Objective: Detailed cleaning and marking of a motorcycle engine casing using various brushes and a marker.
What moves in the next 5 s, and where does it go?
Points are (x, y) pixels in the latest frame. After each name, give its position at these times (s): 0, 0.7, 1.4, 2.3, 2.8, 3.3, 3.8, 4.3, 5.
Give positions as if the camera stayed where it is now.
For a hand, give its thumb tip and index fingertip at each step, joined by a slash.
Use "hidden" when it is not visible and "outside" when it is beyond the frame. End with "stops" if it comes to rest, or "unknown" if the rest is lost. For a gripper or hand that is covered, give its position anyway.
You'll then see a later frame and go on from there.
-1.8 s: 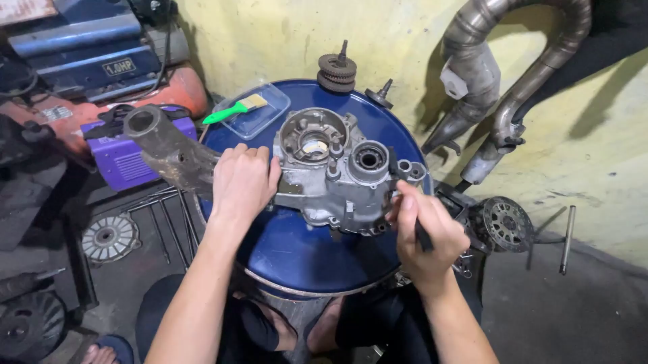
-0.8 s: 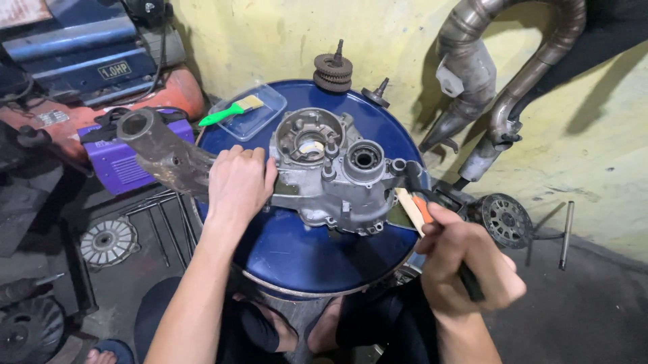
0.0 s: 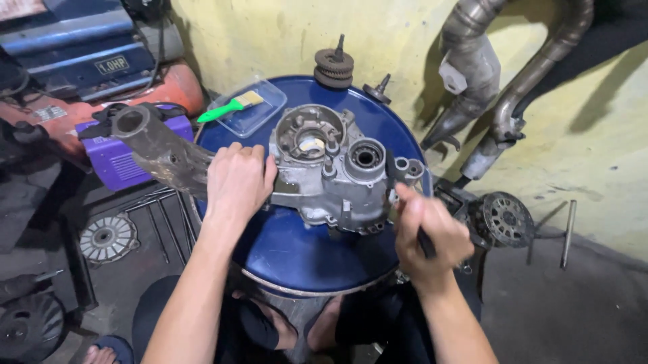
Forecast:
black cleaning brush: (409, 205) (394, 193) (415, 237) (414, 190) (474, 212) (408, 174) (431, 182) (412, 181) (446, 200)
right hand: (412, 193)/(397, 197) (391, 185)/(379, 174) (413, 230)/(396, 218) (426, 176)/(398, 177) (494, 203)/(479, 210) (430, 150)/(416, 164) (454, 164)/(440, 172) (435, 160)/(421, 173) (470, 180)/(450, 191)

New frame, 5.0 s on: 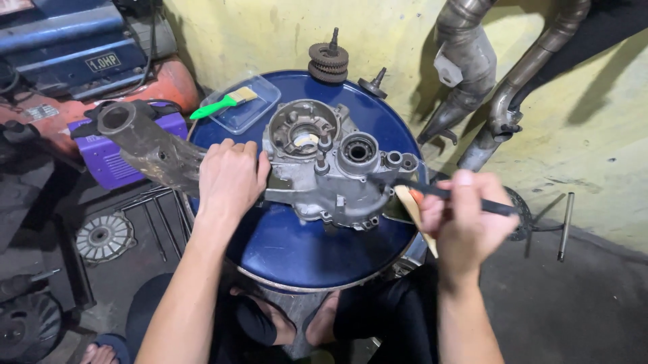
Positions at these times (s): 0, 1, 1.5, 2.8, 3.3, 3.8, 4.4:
black cleaning brush: (441, 194) (404, 187) (457, 187) (425, 201) (393, 195) (453, 212) (436, 215)
right hand: (465, 174)/(445, 185) (426, 169)/(409, 179) (492, 171)/(472, 180) (432, 194)/(422, 195) (394, 190)/(382, 188) (442, 209)/(436, 202) (428, 212)/(426, 205)

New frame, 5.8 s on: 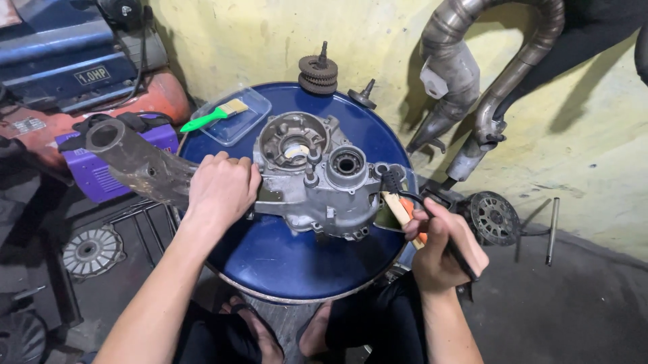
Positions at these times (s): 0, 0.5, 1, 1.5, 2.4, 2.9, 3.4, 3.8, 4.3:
black cleaning brush: (433, 217) (419, 191) (428, 205) (427, 221) (441, 227) (414, 186) (432, 221) (423, 216) (429, 216)
right hand: (437, 217)/(428, 201) (426, 182)/(413, 173) (433, 196)/(422, 187) (425, 211)/(420, 196) (452, 233)/(439, 212) (415, 182)/(407, 169) (442, 217)/(425, 203) (428, 211)/(422, 198) (436, 210)/(422, 195)

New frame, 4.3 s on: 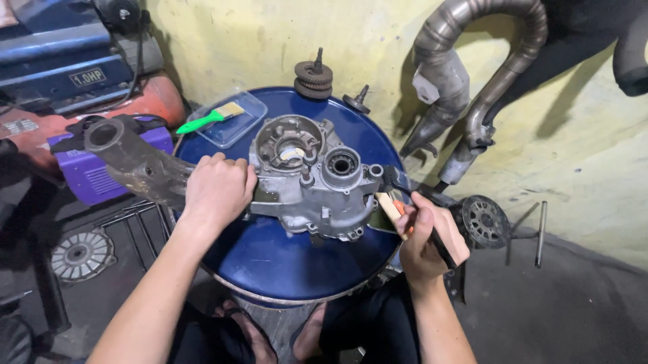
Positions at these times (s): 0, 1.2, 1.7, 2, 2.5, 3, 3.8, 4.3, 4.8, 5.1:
black cleaning brush: (421, 214) (421, 216) (422, 224) (420, 243) (421, 228) (425, 226) (409, 218) (431, 214) (453, 198) (442, 201)
right hand: (428, 209)/(415, 194) (429, 213)/(414, 196) (422, 215)/(413, 196) (428, 242)/(416, 221) (429, 226)/(420, 204) (426, 225)/(424, 218) (401, 222)/(397, 214) (431, 217)/(423, 211) (463, 200)/(455, 189) (459, 195)/(438, 188)

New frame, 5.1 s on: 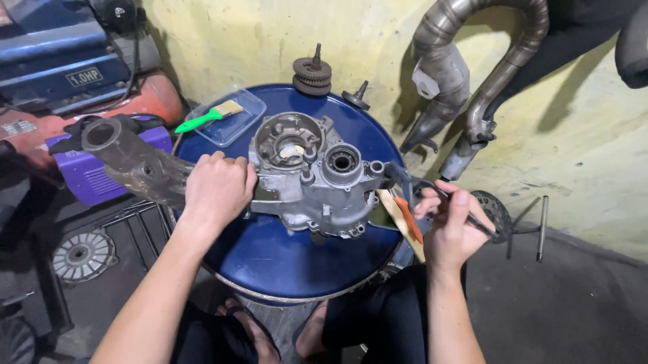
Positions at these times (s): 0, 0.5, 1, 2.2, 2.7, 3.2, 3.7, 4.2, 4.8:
black cleaning brush: (443, 197) (422, 170) (426, 198) (431, 199) (415, 185) (426, 223) (408, 215) (431, 218) (374, 210)
right hand: (461, 191)/(439, 184) (443, 159)/(414, 154) (433, 187)/(416, 186) (434, 177)/(410, 180) (417, 166)/(398, 166) (433, 206)/(412, 203) (398, 212)/(394, 201) (431, 215)/(422, 203) (369, 203)/(370, 194)

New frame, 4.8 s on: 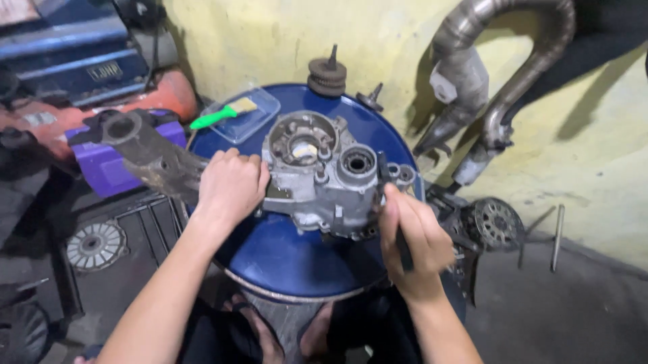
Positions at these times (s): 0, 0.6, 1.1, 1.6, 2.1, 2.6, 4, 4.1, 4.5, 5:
black cleaning brush: (393, 210) (394, 225) (391, 220) (407, 223) (407, 227) (391, 190) (421, 195) (401, 200) (430, 194) (400, 203)
right hand: (388, 204)/(390, 194) (386, 217)/(383, 209) (386, 215)/(383, 206) (418, 216)/(402, 198) (412, 223)/(398, 208) (393, 181)/(382, 166) (434, 189)/(421, 190) (414, 196)/(403, 195) (448, 191)/(436, 192) (416, 200)/(404, 199)

